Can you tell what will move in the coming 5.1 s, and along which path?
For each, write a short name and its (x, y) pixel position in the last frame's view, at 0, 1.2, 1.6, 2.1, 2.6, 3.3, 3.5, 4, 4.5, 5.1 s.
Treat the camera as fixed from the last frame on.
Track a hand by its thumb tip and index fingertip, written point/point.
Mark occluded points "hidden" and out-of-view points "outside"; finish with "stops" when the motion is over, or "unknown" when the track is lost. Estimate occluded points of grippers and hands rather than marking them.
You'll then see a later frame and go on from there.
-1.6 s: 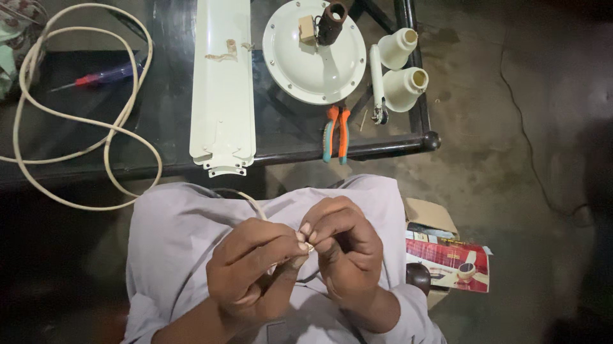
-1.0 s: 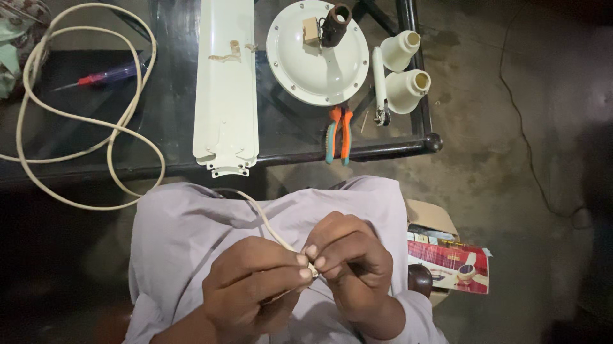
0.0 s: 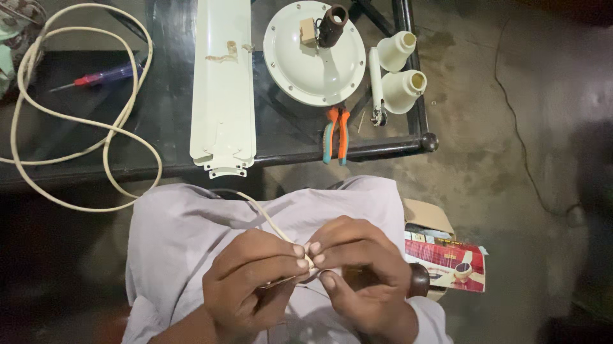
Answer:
left hand: (307, 267)/(299, 261) (311, 264)/(306, 256) (312, 260)/(306, 253) (306, 255)/(301, 249) (309, 262)/(301, 249) (295, 242)/(288, 238) (289, 236)/(286, 232) (291, 240)/(287, 238) (296, 244)/(294, 241) (292, 252)/(293, 249)
right hand: (321, 274)/(321, 261) (318, 274)/(319, 262) (320, 273)/(321, 260) (318, 266)/(320, 253) (315, 264)/(320, 250) (305, 247)/(309, 238) (308, 240)/(311, 233) (313, 243)/(317, 233) (313, 251)/(312, 220) (315, 251)/(310, 244)

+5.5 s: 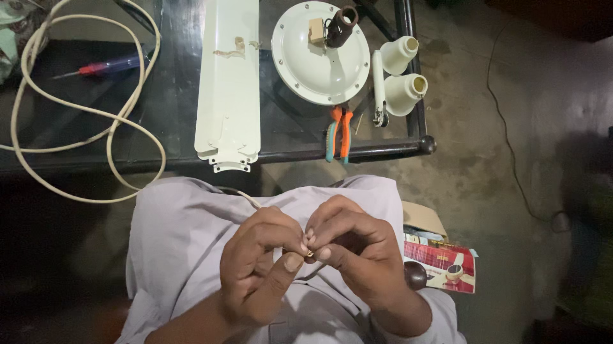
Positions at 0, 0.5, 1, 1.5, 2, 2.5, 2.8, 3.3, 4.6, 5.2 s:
left hand: (294, 253)/(298, 250) (296, 261)/(300, 257) (302, 273)/(302, 267) (309, 281)/(300, 259) (301, 256)/(294, 248) (291, 254)/(293, 237) (292, 244)/(293, 235) (280, 232)/(283, 227) (295, 240)/(289, 236) (288, 249)/(285, 257)
right hand: (320, 251)/(316, 245) (321, 261)/(318, 254) (318, 271)/(318, 265) (319, 268)/(319, 263) (309, 261)/(310, 252) (310, 246)/(308, 237) (306, 246)/(306, 236) (305, 234)/(304, 227) (313, 237)/(312, 231) (315, 256)/(315, 254)

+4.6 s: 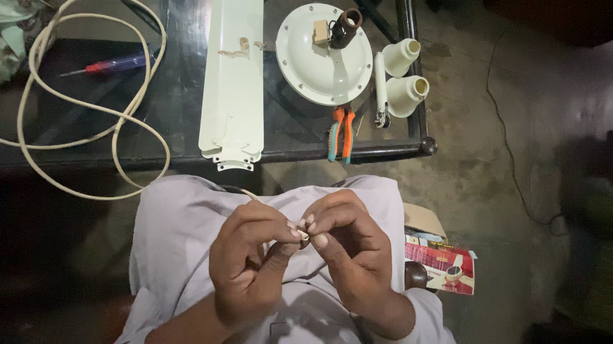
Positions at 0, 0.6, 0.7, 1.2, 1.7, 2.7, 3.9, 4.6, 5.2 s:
left hand: (298, 240)/(292, 236) (291, 249)/(288, 257) (297, 253)/(287, 260) (317, 275)/(297, 242) (317, 251)/(304, 248) (294, 233)/(292, 190) (269, 233)/(274, 220) (276, 239)/(280, 226) (280, 217)/(286, 209)
right hand: (316, 237)/(315, 232) (318, 256)/(318, 254) (318, 258)/(319, 257) (322, 253)/(321, 250) (324, 253)/(324, 249) (295, 227)/(292, 211) (291, 231)/(293, 221) (294, 232)/(298, 222) (298, 218)/(301, 211)

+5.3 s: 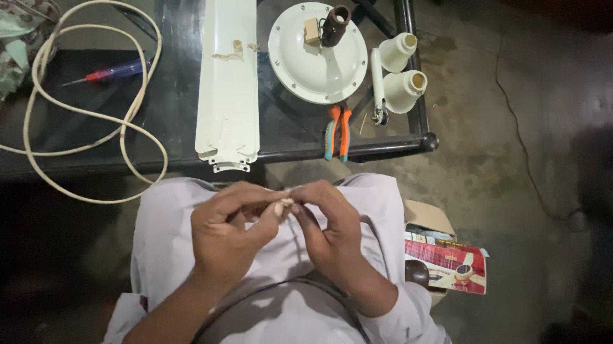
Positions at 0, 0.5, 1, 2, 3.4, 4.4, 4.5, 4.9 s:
white electrical cable: (125, 122) (126, 128) (123, 127) (123, 126) (115, 123) (109, 125) stops
blue and red screwdriver: (108, 73) (108, 73) (108, 73) (108, 73) (108, 73) (108, 73) (108, 73) (100, 60)
left hand: (279, 207)/(281, 194) (281, 134)/(281, 121) (280, 136)/(281, 123) (277, 132)/(280, 123) (58, 36)/(71, 33) (96, 55)/(86, 51) (105, 61)/(95, 51) (90, 78)/(69, 63)
right hand: (293, 207)/(293, 196) (287, 141)/(282, 127) (291, 145)/(281, 128) (279, 149)/(272, 143) (307, 76)/(306, 67) (260, 134)/(261, 126) (264, 134)/(265, 127) (341, 104)/(346, 102)

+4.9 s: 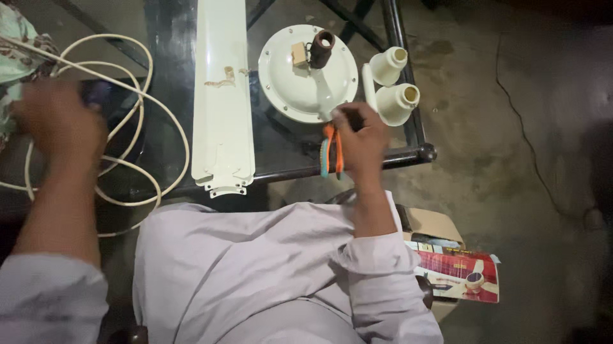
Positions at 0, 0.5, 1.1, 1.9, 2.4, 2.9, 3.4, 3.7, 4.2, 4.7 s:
blue and red screwdriver: (94, 94) (251, 87) (287, 114) (278, 104) (284, 120) (312, 132) (325, 142) (314, 137) (319, 52) (318, 68)
white fan downrod: (369, 88) (370, 93) (366, 100) (376, 73) (322, 108) (324, 124) (324, 138) (320, 141) (314, 142) (314, 142)
cream plastic canopy cup: (397, 103) (397, 103) (397, 103) (397, 103) (397, 103) (397, 103) (421, 93) (364, 61) (380, 64) (365, 61)
left hand: (91, 106)/(70, 93) (232, 77)/(223, 72) (274, 113)/(260, 104) (268, 121)/(269, 106) (299, 132)/(291, 120) (309, 146)/(307, 132) (309, 157)/(310, 145) (306, 155)/(303, 135) (320, 82)/(325, 53) (313, 100)/(316, 49)
right hand: (335, 115)/(340, 111) (364, 112)/(373, 100) (362, 121)/(368, 105) (366, 107)/(365, 79) (324, 143)/(325, 115) (380, 124)/(388, 119) (405, 95)/(433, 88) (349, 74)/(391, 50) (372, 77)/(399, 62) (357, 72)/(378, 53)

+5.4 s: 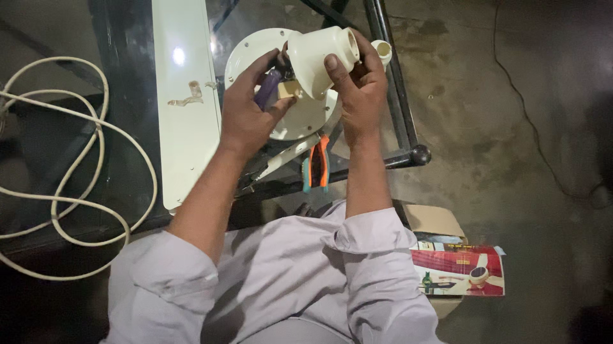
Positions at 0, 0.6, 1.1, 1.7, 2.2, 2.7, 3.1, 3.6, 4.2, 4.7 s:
blue and red screwdriver: (268, 88) (277, 76) (272, 68) (275, 65) (274, 70) (284, 69) (279, 60) stops
cream plastic canopy cup: (320, 59) (320, 58) (321, 61) (328, 59) (360, 88) (341, 92) (338, 89) (331, 93) stops
small tan capacitor block: (288, 90) hidden hidden (301, 72) (302, 71) (300, 71) (296, 69) (300, 68) (297, 65) (303, 68)
left hand: (294, 103)/(276, 51) (296, 79)/(276, 50) (303, 83)/(278, 47) (307, 81)/(269, 35) (305, 81)/(267, 48) (307, 81)/(276, 50) (312, 80)/(282, 46) (305, 75)/(278, 49) stops
right hand: (330, 61)/(344, 32) (327, 63)/(341, 31) (338, 57)/(338, 34) (346, 54)/(341, 38) (384, 65)/(355, 55) (361, 80)/(335, 58) (363, 80)/(334, 57) (347, 83)/(328, 61) (350, 84)/(324, 67) (350, 85)/(327, 62)

